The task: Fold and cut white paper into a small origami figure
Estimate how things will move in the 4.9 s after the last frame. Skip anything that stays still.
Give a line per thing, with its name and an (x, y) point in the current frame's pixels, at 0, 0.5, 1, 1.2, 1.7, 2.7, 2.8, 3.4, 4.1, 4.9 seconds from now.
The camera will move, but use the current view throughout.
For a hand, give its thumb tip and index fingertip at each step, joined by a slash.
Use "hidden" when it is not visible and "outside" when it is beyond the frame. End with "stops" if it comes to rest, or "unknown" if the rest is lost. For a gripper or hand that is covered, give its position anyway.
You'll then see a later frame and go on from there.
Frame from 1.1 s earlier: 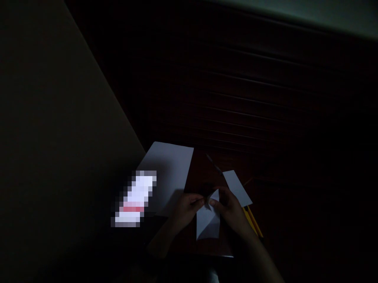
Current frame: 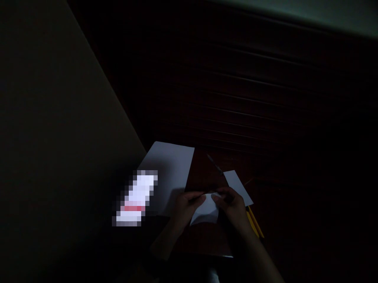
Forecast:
folded white origami paper: (206, 210) (204, 208) (204, 212) (204, 214) (202, 218) (203, 219) (203, 219) (207, 216) (204, 215) (207, 215)
left hand: (205, 197)/(207, 193) (204, 196)/(205, 194) (205, 199)/(207, 194) (206, 200)/(209, 193) (205, 205)/(210, 197) (206, 202)/(208, 196) (207, 202)/(209, 197) (207, 207)/(212, 195) (207, 199)/(208, 194) (206, 197)/(206, 193)
right hand: (216, 196)/(218, 191) (213, 200)/(212, 196) (215, 199)/(214, 192) (215, 199)/(214, 193) (216, 200)/(213, 201) (215, 200)/(212, 204) (214, 201)/(211, 205) (215, 200)/(214, 202) (210, 206)/(212, 191) (212, 202)/(209, 195)

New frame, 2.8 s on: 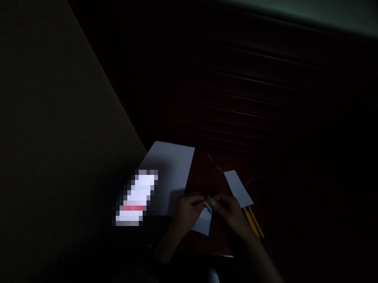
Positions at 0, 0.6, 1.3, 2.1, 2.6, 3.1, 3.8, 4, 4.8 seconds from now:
right hand: (214, 201)/(211, 205) (215, 200)/(214, 202) (210, 207)/(212, 191) (212, 202)/(209, 195) (211, 204)/(210, 202) (212, 202)/(211, 205) (210, 207)/(211, 208) (214, 202)/(214, 203) (215, 198)/(214, 199)

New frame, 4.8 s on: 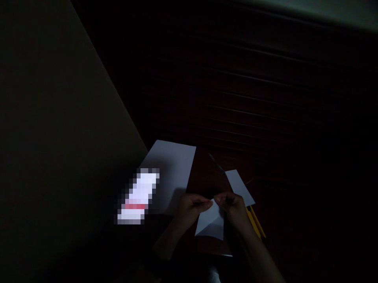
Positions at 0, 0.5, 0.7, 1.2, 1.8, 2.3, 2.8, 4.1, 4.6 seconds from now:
folded white origami paper: (211, 220) (208, 216) (208, 216) (208, 220) (206, 224) (205, 216) (203, 217) (211, 219) (213, 202)
left hand: (211, 202)/(212, 204) (210, 199)/(211, 201) (210, 199)/(211, 200) (212, 202)/(212, 202) (214, 207)/(212, 205) (210, 199)/(208, 198) (209, 200)/(208, 200) (212, 208)/(211, 197) (211, 204)/(210, 195)
right hand: (217, 197)/(216, 199) (217, 201)/(218, 206) (216, 201)/(217, 204) (217, 198)/(218, 202) (215, 199)/(215, 202) (216, 201)/(216, 204) (213, 203)/(213, 204) (217, 200)/(214, 201) (223, 194)/(223, 192)

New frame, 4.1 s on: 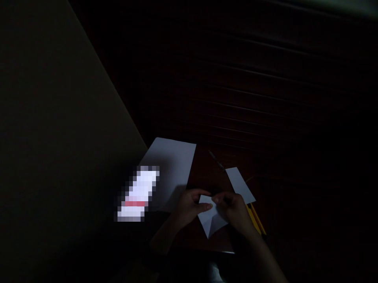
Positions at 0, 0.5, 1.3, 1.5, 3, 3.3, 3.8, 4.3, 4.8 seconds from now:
folded white origami paper: (211, 216) (213, 198) (206, 194) (203, 198) (202, 199) (210, 186) (207, 189) stops
left hand: (211, 205)/(211, 194) (211, 201)/(210, 192) (204, 188)/(202, 186) (205, 190)/(204, 190) (200, 190)/(202, 187) (191, 182)/(198, 180) (207, 192)/(206, 186) (208, 195)/(210, 192) (211, 198)/(212, 196)
right hand: (217, 197)/(214, 198) (223, 191)/(223, 189) (216, 194)/(214, 197) (215, 195)/(213, 194) (216, 197)/(215, 196) (224, 193)/(219, 191) (219, 199)/(214, 193) (221, 200)/(213, 192) (220, 202)/(212, 189)

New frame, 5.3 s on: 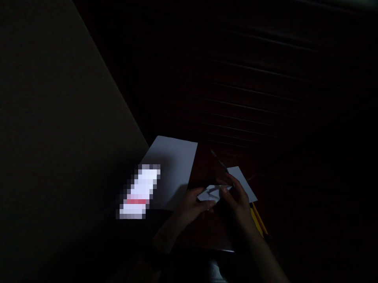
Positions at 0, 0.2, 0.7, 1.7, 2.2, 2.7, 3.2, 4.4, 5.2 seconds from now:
left hand: (216, 202)/(216, 194) (214, 200)/(210, 188) (209, 191)/(208, 192) (212, 194)/(216, 198) (206, 190)/(210, 193) (206, 191)/(211, 194) (207, 192)/(211, 192) (214, 196)/(215, 188) (211, 190)/(215, 190)
right hand: (225, 189)/(225, 177) (224, 191)/(222, 191) (217, 196)/(215, 196) (218, 200)/(217, 195) (225, 195)/(220, 195) (221, 195)/(219, 190) (217, 199)/(217, 189) (218, 198)/(218, 188) (221, 192)/(221, 193)

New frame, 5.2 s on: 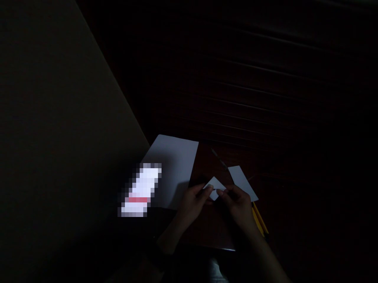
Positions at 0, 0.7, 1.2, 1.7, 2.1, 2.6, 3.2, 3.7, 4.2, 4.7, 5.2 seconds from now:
folded white origami paper: (214, 188) (213, 189) (213, 191) (214, 196) (214, 197) (217, 206) (212, 202) (208, 197) (206, 201) (208, 201) (210, 202)
left hand: (212, 189)/(216, 189) (214, 191)/(211, 179) (212, 193)/(214, 190) (213, 194)/(211, 185) (213, 195)/(211, 199) (215, 205)/(214, 210) (216, 203)/(218, 203) (215, 192)/(215, 197) (213, 191)/(213, 195) (211, 191)/(211, 192) (212, 191)/(213, 190)
right hand: (222, 191)/(222, 192) (221, 191)/(225, 182) (220, 195)/(218, 191) (219, 195)/(218, 193) (219, 197)/(220, 189) (219, 206)/(219, 194) (222, 196)/(219, 192) (214, 203)/(215, 216) (214, 203)/(212, 216) (210, 205)/(209, 212) (211, 204)/(211, 216)

